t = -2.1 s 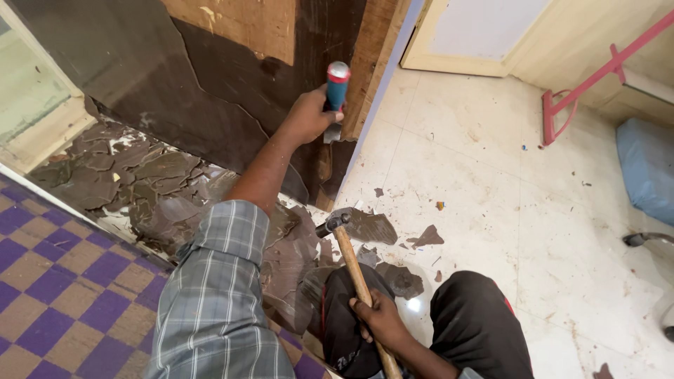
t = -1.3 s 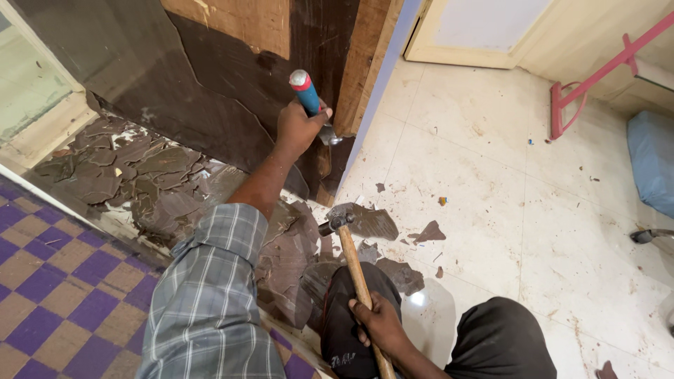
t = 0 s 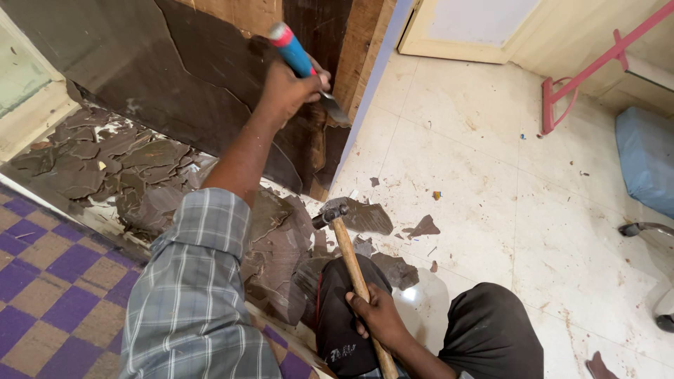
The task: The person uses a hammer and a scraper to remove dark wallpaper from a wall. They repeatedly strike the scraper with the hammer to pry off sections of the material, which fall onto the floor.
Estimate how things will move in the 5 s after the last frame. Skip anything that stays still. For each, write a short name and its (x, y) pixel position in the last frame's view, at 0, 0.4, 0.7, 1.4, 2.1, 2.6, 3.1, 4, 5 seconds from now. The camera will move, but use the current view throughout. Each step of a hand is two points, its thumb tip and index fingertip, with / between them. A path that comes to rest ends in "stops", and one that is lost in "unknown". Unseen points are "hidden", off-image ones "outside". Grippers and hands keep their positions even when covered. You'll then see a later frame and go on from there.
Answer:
ball-peen hammer with wooden handle: (352, 263) (367, 253) (394, 66) (356, 38) (376, 113) (395, 118) (390, 133) (353, 244) (482, 193)
scraper with blue and red handle: (310, 77) (318, 80) (319, 84) (336, 97) (336, 109) (333, 113) (333, 123) (358, 76) (368, 94)
left hand: (324, 76)/(318, 69) (332, 87)/(326, 79) (335, 94)/(330, 86) (345, 109)/(342, 99) (345, 126)/(340, 112) (342, 129)/(336, 112) (341, 139)/(339, 108) (371, 92)/(365, 63) (375, 113)/(382, 79)
right hand: (348, 294)/(354, 301) (364, 280)/(367, 286) (403, 144)/(418, 141) (377, 103)/(410, 96) (391, 158)/(411, 157) (402, 174)/(412, 179) (392, 183)/(400, 185) (341, 276)/(346, 278) (439, 242)/(445, 247)

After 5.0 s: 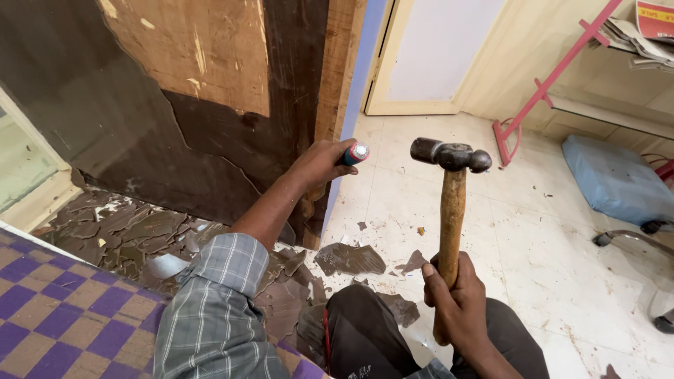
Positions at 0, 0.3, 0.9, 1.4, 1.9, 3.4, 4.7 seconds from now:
ball-peen hammer with wooden handle: (452, 221) (424, 222) (419, 225) (417, 206) (400, 200) (423, 196) (417, 194)
left hand: (356, 172)/(357, 145) (359, 176)/(361, 151) (356, 177)/(358, 149) (353, 178)/(351, 160) (355, 176)/(353, 156) (354, 178)/(358, 155) (354, 176)/(357, 150)
right hand: (427, 268)/(434, 272) (411, 268)/(415, 266) (409, 272)/(415, 271) (410, 256)/(419, 255) (406, 247)/(420, 244) (421, 251)/(431, 249) (411, 244)/(422, 241)

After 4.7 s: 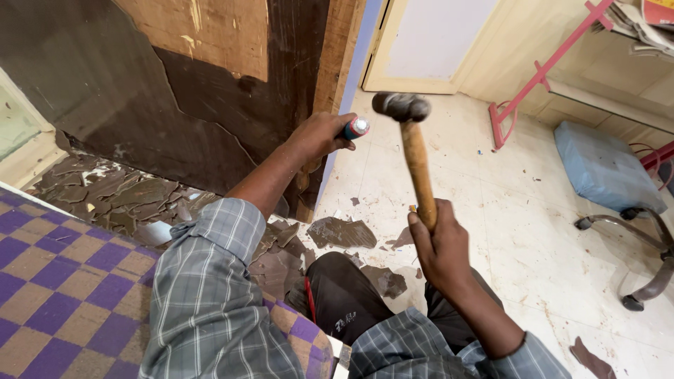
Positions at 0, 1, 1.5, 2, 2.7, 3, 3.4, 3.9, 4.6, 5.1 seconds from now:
ball-peen hammer with wooden handle: (418, 166) (424, 159) (417, 169) (419, 165) (419, 166) (416, 169) (413, 172) (405, 176) (412, 174) (416, 164)
scraper with blue and red handle: (347, 132) (351, 122) (347, 130) (350, 128) (352, 128) (350, 133) (352, 132) (347, 132) (339, 147) (349, 131)
left hand: (353, 148)/(357, 120) (356, 141)/(362, 115) (354, 145)/(358, 122) (355, 145)/(360, 120) (355, 144)/(359, 122) (356, 149)/(359, 128) (355, 148)/(359, 128) (356, 148)/(361, 125) (339, 160)/(349, 143) (353, 146)/(358, 128)
right hand: (410, 216)/(421, 213) (425, 213)/(435, 213) (422, 219)/(434, 216) (423, 217)/(435, 210) (423, 218)/(436, 213) (422, 219)/(434, 217) (414, 217)/(424, 213) (410, 219)/(422, 218) (419, 217)/(430, 215) (421, 213)/(432, 212)

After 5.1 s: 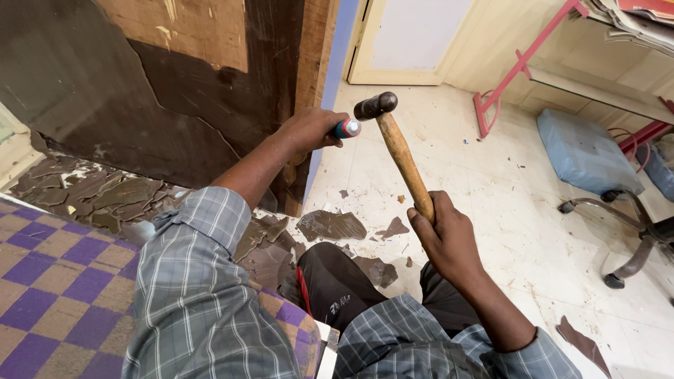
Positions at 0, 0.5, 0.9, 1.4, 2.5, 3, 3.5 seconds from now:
ball-peen hammer with wooden handle: (405, 162) (396, 164) (401, 161) (406, 149) (402, 163) (396, 166) (399, 152)
right hand: (411, 211)/(423, 209) (402, 208)/(413, 202) (404, 205)/(415, 200) (403, 198)/(412, 195) (410, 212)/(420, 209) (400, 212)/(411, 203) (401, 201)/(412, 196)

